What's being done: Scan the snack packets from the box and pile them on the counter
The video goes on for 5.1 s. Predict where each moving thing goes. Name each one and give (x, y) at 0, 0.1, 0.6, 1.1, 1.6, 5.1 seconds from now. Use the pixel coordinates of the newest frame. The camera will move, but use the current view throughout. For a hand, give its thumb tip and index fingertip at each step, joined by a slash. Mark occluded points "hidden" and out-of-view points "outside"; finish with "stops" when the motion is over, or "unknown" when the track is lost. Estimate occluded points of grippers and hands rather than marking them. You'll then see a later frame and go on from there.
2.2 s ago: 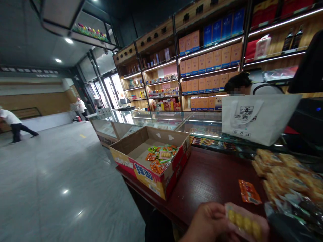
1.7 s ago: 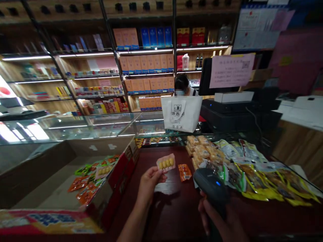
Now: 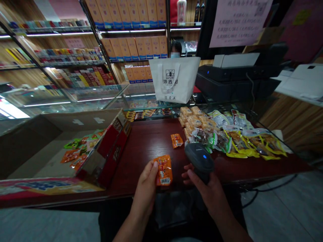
black handheld barcode scanner: (200, 160) (197, 164) (198, 163) (198, 179) (195, 178) (199, 167)
orange snack packet with clear front: (163, 170) (166, 169) (176, 170) (163, 145) (169, 146) (179, 135)
left hand: (159, 161)/(163, 161) (163, 159)/(164, 160) (170, 167)/(166, 170) (156, 145)/(153, 144) (160, 146)/(159, 146) (136, 150)/(135, 149)
right hand: (188, 171)/(188, 167) (185, 175)/(186, 170) (186, 176)/(187, 170) (192, 193)/(194, 195) (189, 195)/(192, 199) (191, 175)/(188, 177)

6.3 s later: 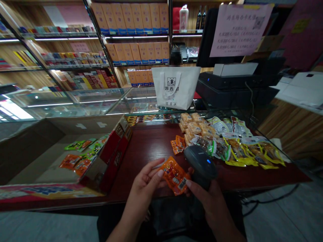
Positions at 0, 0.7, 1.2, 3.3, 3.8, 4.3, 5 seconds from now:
black handheld barcode scanner: (201, 165) (195, 182) (186, 190) hidden hidden (197, 171) (203, 166)
orange snack packet with clear front: (175, 176) (160, 158) (162, 159) hidden hidden hidden hidden
orange snack packet with clear front: hidden hidden hidden hidden (79, 127) (152, 163) (179, 187)
left hand: (164, 172)/(164, 162) (150, 157)/(149, 159) (152, 157)/(152, 159) (82, 157)/(81, 157) (86, 135)/(89, 132) (151, 171)/(156, 160) (165, 186)/(166, 164)
right hand: (186, 178)/(188, 172) (186, 198)/(188, 188) (181, 210)/(180, 185) unknown

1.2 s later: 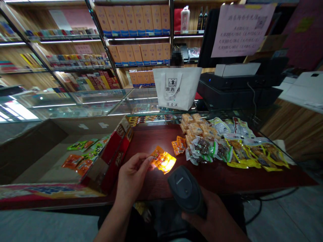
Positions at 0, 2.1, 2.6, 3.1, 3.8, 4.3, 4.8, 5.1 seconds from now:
black handheld barcode scanner: (186, 192) hidden hidden (198, 172) (204, 167) (205, 168) (198, 181) (193, 189)
orange snack packet with clear front: hidden hidden (81, 127) (153, 164) (180, 189) (177, 185) (164, 159) (167, 161)
left hand: (153, 158)/(152, 159) (84, 157)/(83, 157) (88, 135)/(91, 132) (151, 172)/(156, 161) (165, 187)/(167, 166) (174, 180)/(170, 182) (161, 161)/(156, 161) (163, 162)/(160, 162)

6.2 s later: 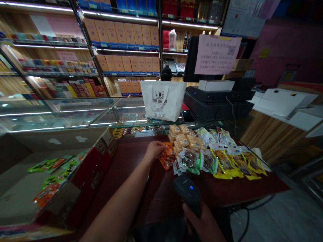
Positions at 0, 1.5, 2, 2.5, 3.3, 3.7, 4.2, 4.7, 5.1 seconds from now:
black handheld barcode scanner: (188, 192) hidden hidden (181, 186) (188, 185) (187, 190) (187, 190) (189, 190) (190, 190)
orange snack packet with clear front: (166, 156) (162, 167) (162, 167) (162, 167) hidden hidden hidden hidden hidden
orange snack packet with clear front: hidden hidden (39, 189) (122, 191) (166, 207) (162, 217) (161, 202) (163, 199) (163, 194)
left hand: (168, 148)/(164, 147) (59, 209)/(60, 199) (37, 188)/(26, 190) (98, 207)/(103, 209) (149, 217)/(154, 214) (153, 210)/(153, 211) (164, 216)/(167, 196) (168, 215)/(167, 207) (162, 208)/(161, 205)

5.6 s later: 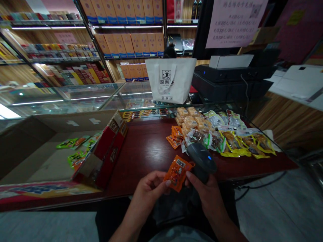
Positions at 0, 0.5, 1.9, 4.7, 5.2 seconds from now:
black handheld barcode scanner: (202, 161) (188, 170) (196, 163) (198, 162) (198, 159)
orange snack packet with clear front: (178, 173) (165, 159) (165, 135) stops
orange snack packet with clear front: (72, 167) (72, 167) (72, 167) (177, 186) (176, 178)
left hand: (173, 181)/(171, 180) (164, 170)/(160, 173) (165, 138)/(158, 137) (163, 190)/(165, 179) (172, 182)/(170, 184)
right hand: (187, 171)/(189, 171) (183, 181)/(181, 190) (193, 167)/(188, 174) (182, 177)/(181, 176) (185, 170)/(185, 165)

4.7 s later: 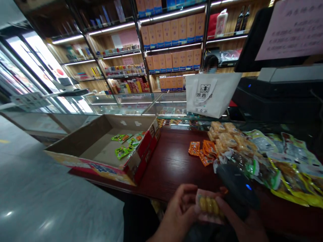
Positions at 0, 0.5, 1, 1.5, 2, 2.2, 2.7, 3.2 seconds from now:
black handheld barcode scanner: (239, 188) (241, 184) (243, 187) (231, 189) (234, 188) (235, 189) (221, 191) (223, 189)
orange snack packet with clear front: (210, 206) (209, 197) (207, 192) (204, 206) (205, 189) (205, 184) (194, 168) (194, 169)
left hand: (199, 206)/(198, 194) (207, 200)/(203, 201) (205, 196)/(202, 192) (191, 189)/(196, 193) (214, 203)/(208, 189) (208, 192)/(206, 195) (192, 176)/(192, 178) (191, 177)/(192, 178)
right hand: (217, 198)/(214, 197) (223, 192)/(221, 187) (224, 196)/(225, 189) (217, 205)/(217, 194) (215, 196)/(219, 189) (218, 196)/(218, 192) (219, 204)/(211, 215) (219, 199)/(210, 210)

